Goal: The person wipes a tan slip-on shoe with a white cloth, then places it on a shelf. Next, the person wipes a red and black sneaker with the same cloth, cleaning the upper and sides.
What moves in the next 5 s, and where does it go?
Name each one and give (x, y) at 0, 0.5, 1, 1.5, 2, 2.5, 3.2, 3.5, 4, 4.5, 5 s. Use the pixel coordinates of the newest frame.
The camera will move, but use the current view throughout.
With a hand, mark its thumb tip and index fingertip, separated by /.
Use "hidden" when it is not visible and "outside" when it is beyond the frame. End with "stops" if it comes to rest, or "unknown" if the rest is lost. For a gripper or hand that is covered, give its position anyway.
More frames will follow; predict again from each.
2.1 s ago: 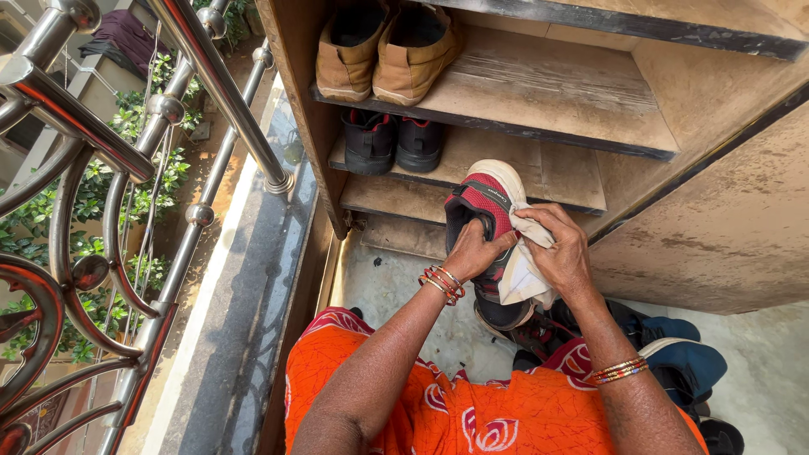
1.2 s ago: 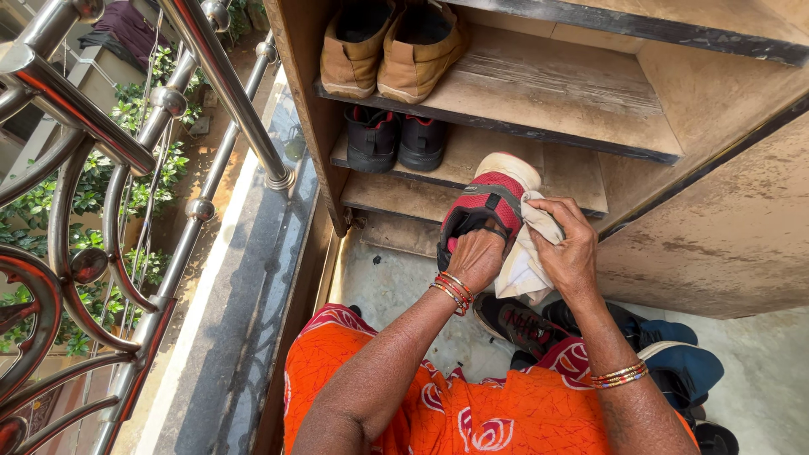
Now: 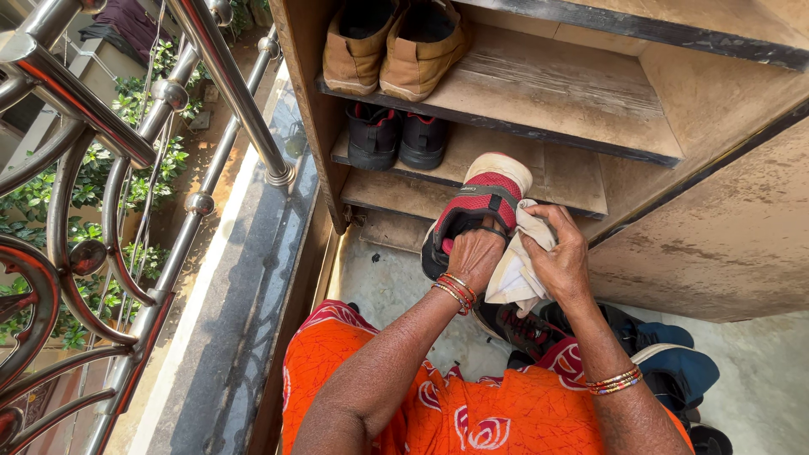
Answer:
red and black sneaker: (478, 217) (480, 218) (483, 218) (483, 222) (483, 228) (484, 230) (496, 236) (487, 227) (465, 229) (480, 219) (482, 226)
white cloth: (522, 257) (522, 250) (526, 251) (529, 250) (532, 251) (537, 253) (536, 258) (526, 254) (510, 242) (516, 237) (523, 247)
left hand: (503, 244)/(494, 228) (499, 248)/(493, 239) (507, 244)/(495, 239) (502, 254)/(499, 241) (500, 260)/(503, 242) (500, 261)/(502, 246) (513, 270)/(516, 225) (489, 221)/(502, 217) (498, 215)/(487, 225) (496, 195)/(495, 227) (495, 198)/(497, 231)
right hand: (521, 235)/(526, 209) (518, 245)/(512, 220) (522, 245)/(514, 222) (525, 241)/(517, 218) (530, 242)/(526, 215) (534, 238)/(529, 214) (535, 244)/(536, 219) (518, 248)/(525, 219) (513, 239)/(507, 203) (518, 240)/(510, 202) (520, 247)/(512, 212)

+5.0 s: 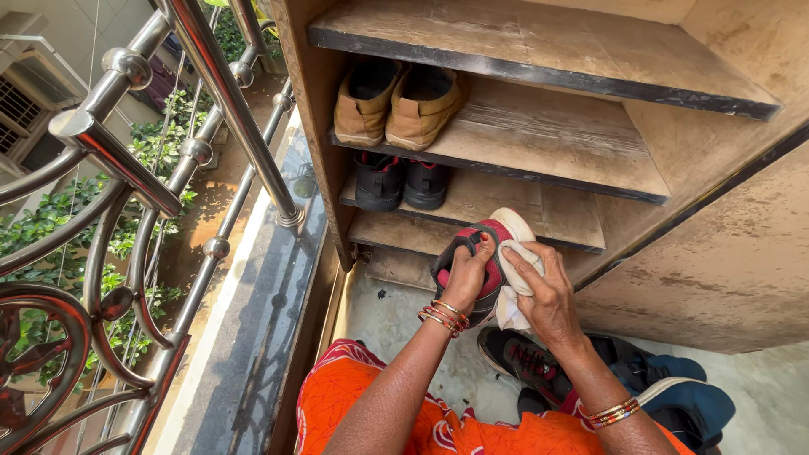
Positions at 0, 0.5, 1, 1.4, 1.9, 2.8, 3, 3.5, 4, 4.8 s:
red and black sneaker: (478, 259) (476, 261) (469, 262) (479, 253) (525, 246) (497, 215) (494, 213) stops
white cloth: (517, 279) (513, 280) (521, 279) (556, 269) (614, 295) (551, 261) (548, 250) (545, 244) stops
left hand: (488, 232)/(493, 262) (480, 234)/(492, 258) (495, 241)/(483, 274) (519, 263)/(505, 262) (566, 294)/(551, 279) (525, 244)/(526, 227) (520, 242)/(518, 223) (512, 240)/(512, 223) stops
right hand: (514, 279)/(503, 246) (509, 282)/(500, 246) (513, 279)/(505, 247) (550, 258)/(554, 233) (603, 283)/(609, 270) (533, 263)/(545, 236) (526, 248)/(556, 222) (519, 246)/(565, 212) (529, 240)/(566, 203) (526, 245)/(563, 211)

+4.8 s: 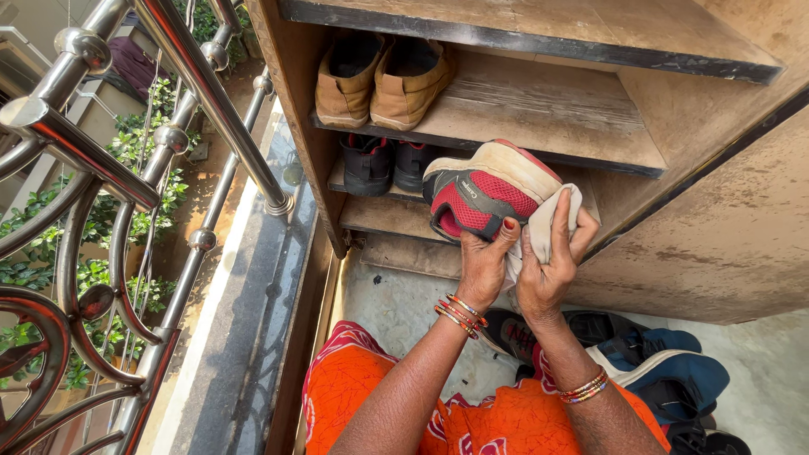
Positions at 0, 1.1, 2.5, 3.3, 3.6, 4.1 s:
red and black sneaker: (490, 192) (506, 205) (502, 230) (503, 234) (498, 232) (521, 216)
white cloth: (546, 229) (571, 245) (582, 258) (600, 270) (565, 269) (563, 270)
left hand: (515, 222)/(517, 207) (538, 227)/(537, 216) (544, 264)/(536, 256) (549, 281)/(530, 249) (560, 283)/(543, 248) (552, 280)/(549, 254)
right hand: (526, 229)/(564, 193) (564, 255)/(549, 228) (598, 251)/(568, 224) (592, 263)/(608, 231) (559, 277)/(555, 243) (557, 298)/(552, 252)

